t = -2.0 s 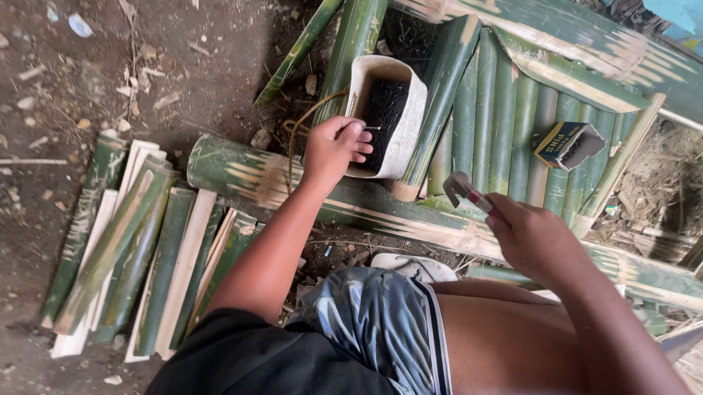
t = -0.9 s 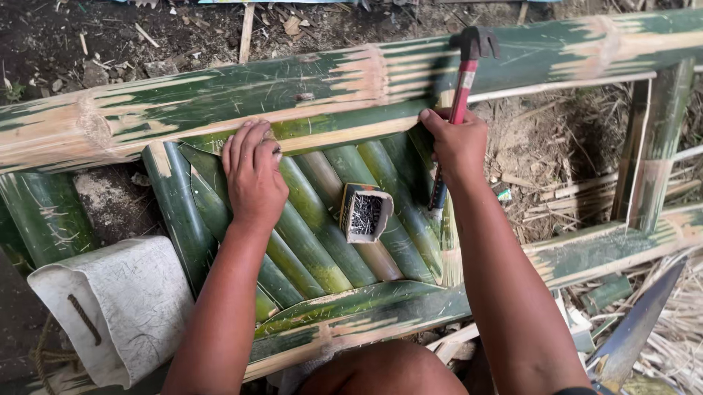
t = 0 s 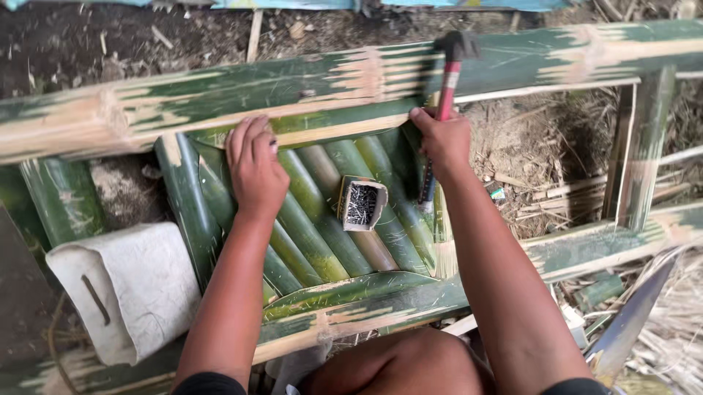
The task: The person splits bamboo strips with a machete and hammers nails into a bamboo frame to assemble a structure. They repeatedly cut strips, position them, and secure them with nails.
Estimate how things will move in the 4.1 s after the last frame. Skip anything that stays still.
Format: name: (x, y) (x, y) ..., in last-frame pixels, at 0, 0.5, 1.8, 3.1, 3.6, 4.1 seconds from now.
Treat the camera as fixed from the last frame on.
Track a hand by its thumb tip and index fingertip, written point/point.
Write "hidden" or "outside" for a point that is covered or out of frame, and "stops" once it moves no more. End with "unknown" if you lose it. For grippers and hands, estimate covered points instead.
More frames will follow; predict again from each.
red-handled claw hammer: (446, 101) (440, 102) (443, 215) (437, 188) (438, 183) (426, 149)
tapered green bamboo strip: (313, 124) (309, 128) (314, 112) (301, 104) stops
small metal nail: (272, 143) (267, 147) hidden (377, 101) (377, 95) hidden
left hand: (269, 146)/(271, 137) (265, 148)/(264, 140) (355, 119)/(365, 107) (364, 107)/(375, 96) (363, 99)/(375, 86) (365, 98)/(375, 87)
right hand: (416, 110)/(419, 116) (406, 110)/(412, 116) (429, 221)/(432, 225) (439, 184)/(441, 177) (446, 180)/(446, 173) (441, 170)/(446, 163)

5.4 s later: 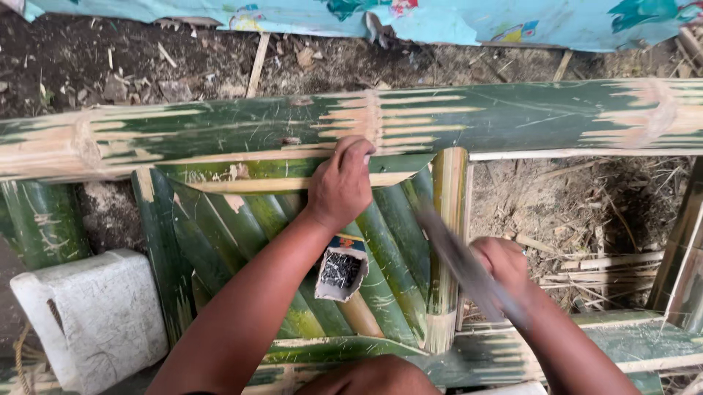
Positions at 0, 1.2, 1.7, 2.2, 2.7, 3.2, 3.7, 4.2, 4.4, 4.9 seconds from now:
red-handled claw hammer: (483, 269) (474, 238) (446, 215) (424, 309) (240, 315) (281, 309) (299, 320) (388, 285) (407, 229) (388, 289)
small cardboard box of pins: (342, 269) (342, 269) (342, 269) (342, 269) (342, 269) (342, 269) (342, 269) (342, 269) (363, 284) (341, 355)
small metal nail: hidden hidden hidden hidden hidden (87, 291) (139, 283) (196, 273) (220, 269) (284, 188)
left hand: (364, 160)/(370, 143) (368, 164)/(378, 142) (371, 168)/(378, 149) (370, 162)/(376, 143) (126, 288)/(132, 272) (72, 292)/(84, 284) (103, 299)/(105, 287) (168, 306)/(144, 291) (223, 276)/(213, 266) (282, 183)/(277, 177)
right hand: (464, 263)/(465, 250) (460, 233)/(463, 235) (455, 247)/(461, 247) (416, 342)/(401, 356) (259, 343)/(272, 351) (290, 343)/(296, 354) (303, 351)/(309, 362) (368, 315)/(387, 313) (386, 265)/(403, 262) (382, 322)/(384, 317)

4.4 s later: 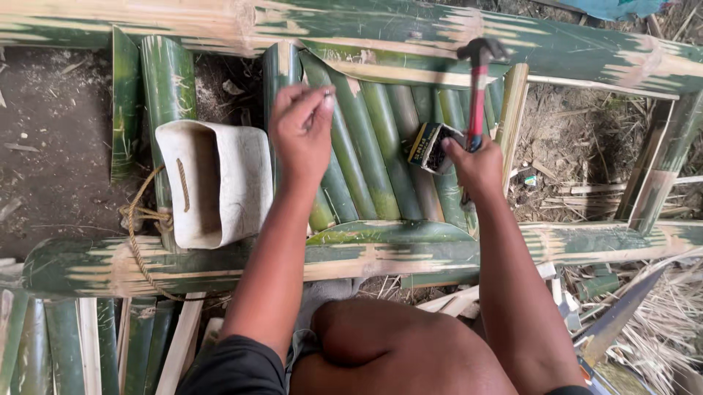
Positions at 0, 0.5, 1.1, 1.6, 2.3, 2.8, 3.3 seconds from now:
red-handled claw hammer: (476, 112) (458, 154) (431, 133) (414, 141) (419, 161) (419, 125) (447, 197)
small cardboard box of pins: (435, 148) (405, 210) stops
small metal nail: (328, 94) (387, 38) (384, 67) (382, 67) (379, 66) hidden hidden
left hand: (328, 104)/(325, 88) (386, 33)/(385, 24) (374, 63)/(386, 58) (369, 65)/(386, 59) (370, 59)/(383, 55) (366, 49)/(369, 40) (364, 50)/(369, 39)
right hand: (449, 145)/(463, 148) (450, 180)/(446, 184) (430, 155)/(437, 163) (425, 163)/(434, 156) (434, 166)/(443, 153) (436, 160)/(450, 150) (444, 165)/(459, 152)

